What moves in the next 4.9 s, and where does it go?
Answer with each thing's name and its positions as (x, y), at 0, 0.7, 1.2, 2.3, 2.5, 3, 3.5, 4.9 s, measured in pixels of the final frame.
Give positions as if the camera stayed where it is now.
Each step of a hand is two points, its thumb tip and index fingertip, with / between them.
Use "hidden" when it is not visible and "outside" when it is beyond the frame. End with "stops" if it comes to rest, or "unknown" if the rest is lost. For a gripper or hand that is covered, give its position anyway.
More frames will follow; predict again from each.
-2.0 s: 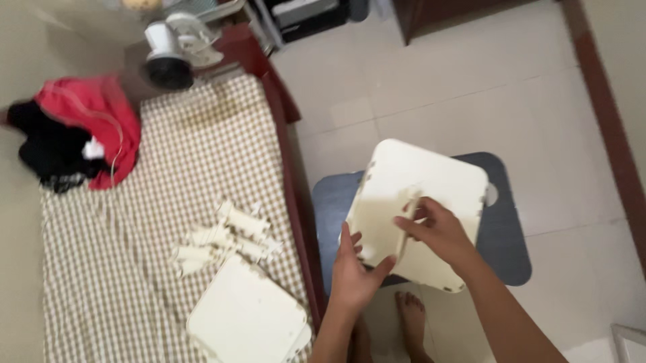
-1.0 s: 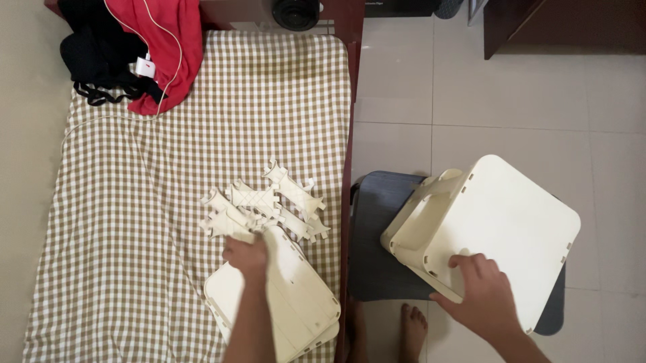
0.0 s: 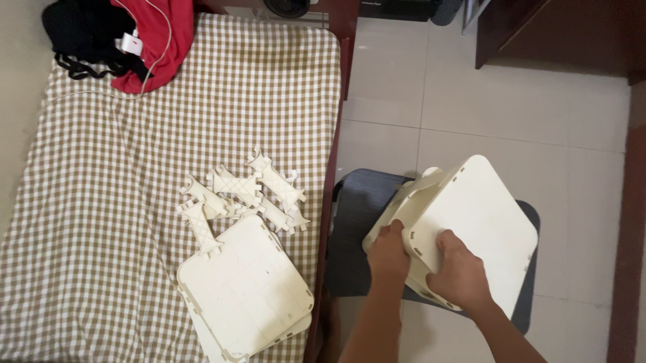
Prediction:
cream square shelf panel: (472, 234) (477, 234) (476, 231) (496, 243) (506, 242) (487, 252) (487, 256) (522, 261)
cream plastic tiered rack: (396, 217) (404, 222) (399, 234) (407, 242) (414, 244) (423, 246) (417, 249) (421, 252)
cream plastic support post: hidden hidden (376, 234) (231, 211) stops
left hand: (403, 248)/(401, 231) (400, 245)/(399, 230) (390, 251)/(384, 233) (280, 213)/(278, 212) (352, 221)/(328, 207) (431, 230)/(432, 206) (424, 225)/(427, 210) (421, 227)/(422, 211)
right hand: (434, 278)/(441, 248) (433, 277)/(439, 252) (440, 276)/(440, 253) (471, 306)/(455, 274) (483, 308)/(471, 288) (467, 244)/(483, 240) (453, 194)/(464, 193) (464, 185)/(472, 189)

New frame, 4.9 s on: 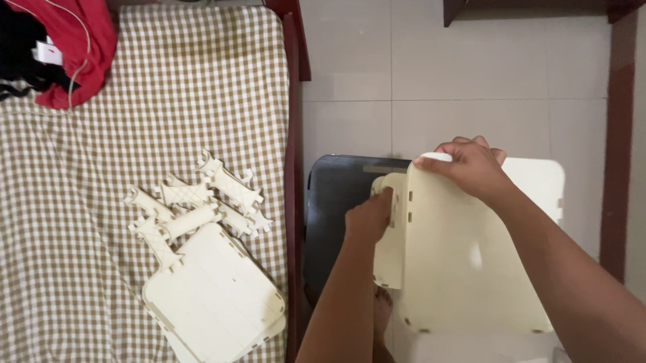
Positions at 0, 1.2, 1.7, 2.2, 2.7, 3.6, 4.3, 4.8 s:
cream square shelf panel: (480, 244) (255, 306) (161, 305) (215, 284) (223, 283) (208, 281) stops
cream plastic tiered rack: (392, 237) (412, 219) (412, 219) (412, 219) (412, 219) (432, 250) (426, 259) (385, 288)
cream plastic support post: (384, 193) (384, 193) (384, 193) (384, 193) (384, 193) (397, 218) (476, 227) outside
left hand: (386, 213)/(387, 196) (223, 318)/(260, 307) (145, 329)/(165, 322) (211, 304)/(200, 294) (214, 294)/(199, 309) (350, 271)/(324, 244) (431, 267)/(410, 263) (430, 329)/(401, 281)
right hand: (418, 168)/(432, 170) outside (209, 336)/(209, 281) (235, 283)/(240, 249) (256, 284)/(259, 244) (401, 227)/(408, 217) (500, 244)/(491, 234) outside

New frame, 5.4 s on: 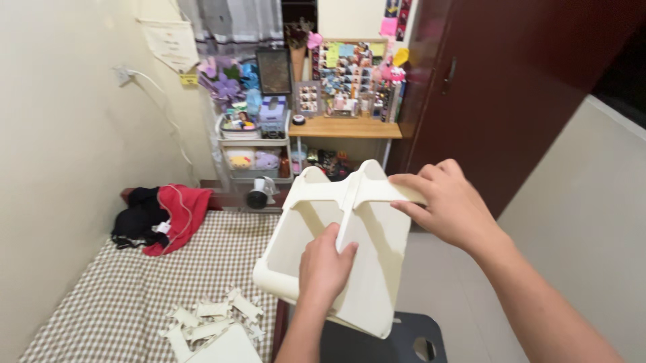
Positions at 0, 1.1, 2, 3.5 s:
cream plastic tiered rack: (338, 247) (334, 236) (336, 241) (90, 349)
cream plastic support post: (386, 192) (389, 197) (392, 200) (265, 301)
left hand: (354, 244)/(341, 237) (350, 246)/(336, 239) (343, 252)/(332, 241) outside
right hand: (393, 206)/(396, 180) (399, 217)/(402, 184) (409, 209)/(415, 182) (277, 311)/(273, 298)

